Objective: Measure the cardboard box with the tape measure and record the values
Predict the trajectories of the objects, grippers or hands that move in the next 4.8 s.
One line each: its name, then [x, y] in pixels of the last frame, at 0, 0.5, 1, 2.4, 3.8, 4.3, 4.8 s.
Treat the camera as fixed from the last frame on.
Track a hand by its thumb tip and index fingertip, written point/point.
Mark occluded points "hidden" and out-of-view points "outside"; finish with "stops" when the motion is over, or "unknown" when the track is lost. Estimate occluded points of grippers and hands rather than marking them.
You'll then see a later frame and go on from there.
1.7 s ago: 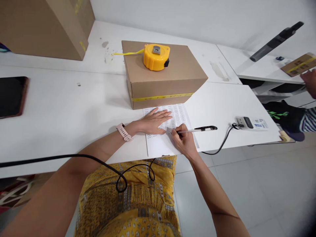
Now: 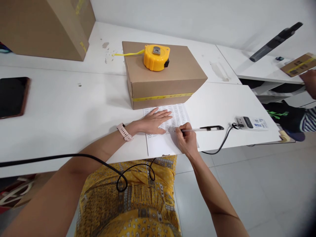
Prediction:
yellow tape measure: [156, 57] [156, 57] [157, 54] hidden [192, 122] [118, 119] [115, 97]
black and clear pen: [199, 129] [183, 140] stops
cardboard box with yellow tape strip: [162, 74] [162, 74] [162, 74] [162, 74] [162, 74] [156, 80] [164, 65]
left hand: [165, 132]/[173, 118] [162, 132]/[169, 123] [164, 66]/[157, 50] unknown
right hand: [177, 128]/[179, 132] [194, 123]/[188, 113] [197, 120]/[192, 114] [186, 59]/[184, 70] [160, 40]/[161, 48] [203, 65]/[194, 67] [197, 31]/[192, 43]

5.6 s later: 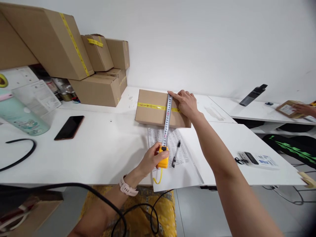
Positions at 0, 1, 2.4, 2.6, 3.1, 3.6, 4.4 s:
yellow tape measure: [163, 157] [164, 158] [156, 189] [143, 162] [134, 147] [134, 149] [134, 149]
black and clear pen: [176, 154] [176, 154] [176, 154] [176, 154] [206, 169] [193, 165] [194, 157]
cardboard box with yellow tape strip: [162, 109] [162, 110] [159, 119] stops
left hand: [169, 152]/[164, 152] [169, 155]/[164, 155] [160, 203]/[156, 163] [148, 170]/[146, 147] [151, 162]/[152, 152] [174, 189]/[176, 173] [175, 180]/[176, 171]
right hand: [178, 100]/[169, 92] [178, 99]/[170, 91] [173, 174]/[175, 184] [180, 149]/[184, 154] [209, 163]/[205, 156] [185, 157]/[181, 155] [176, 157]/[182, 162]

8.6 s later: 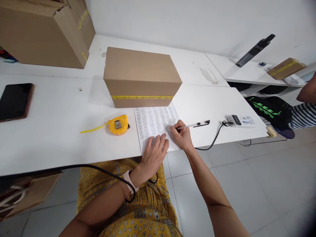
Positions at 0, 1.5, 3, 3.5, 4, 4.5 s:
yellow tape measure: [118, 124] [120, 124] [82, 58] [79, 56] [144, 124] [152, 110]
black and clear pen: [190, 125] [194, 128] [190, 134] stops
right hand: [171, 127]/[176, 131] [198, 123]/[192, 117] [168, 64]/[169, 72] [170, 61]/[175, 68] [143, 33]/[148, 48] [143, 48]/[147, 56]

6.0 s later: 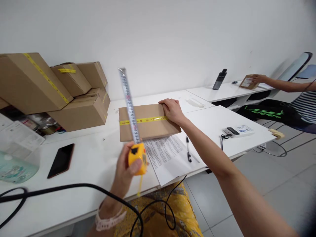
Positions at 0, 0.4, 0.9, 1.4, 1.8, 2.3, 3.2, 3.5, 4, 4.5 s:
yellow tape measure: [138, 159] [158, 177] [161, 179] [161, 178] [160, 176] [152, 178] [135, 159] [131, 160] stops
black and clear pen: [188, 149] [188, 149] [188, 149] [188, 149] [188, 149] [188, 149] [201, 145] [200, 151] [196, 149] [191, 144]
left hand: [142, 157]/[136, 145] [164, 174]/[161, 164] [167, 177]/[163, 168] [167, 178]/[163, 167] [167, 177]/[161, 165] [159, 188]/[146, 156] [141, 162]/[137, 149] [193, 186]/[188, 164] [180, 175]/[182, 165] [180, 172]/[182, 163]
right hand: [164, 105]/[158, 106] [160, 106]/[154, 103] [158, 106]/[149, 105] [158, 107]/[150, 104] [154, 107]/[154, 103] [168, 111]/[171, 107] [197, 139]/[192, 136] [194, 141]/[188, 147] [176, 147]/[179, 150] [175, 147]/[182, 150]

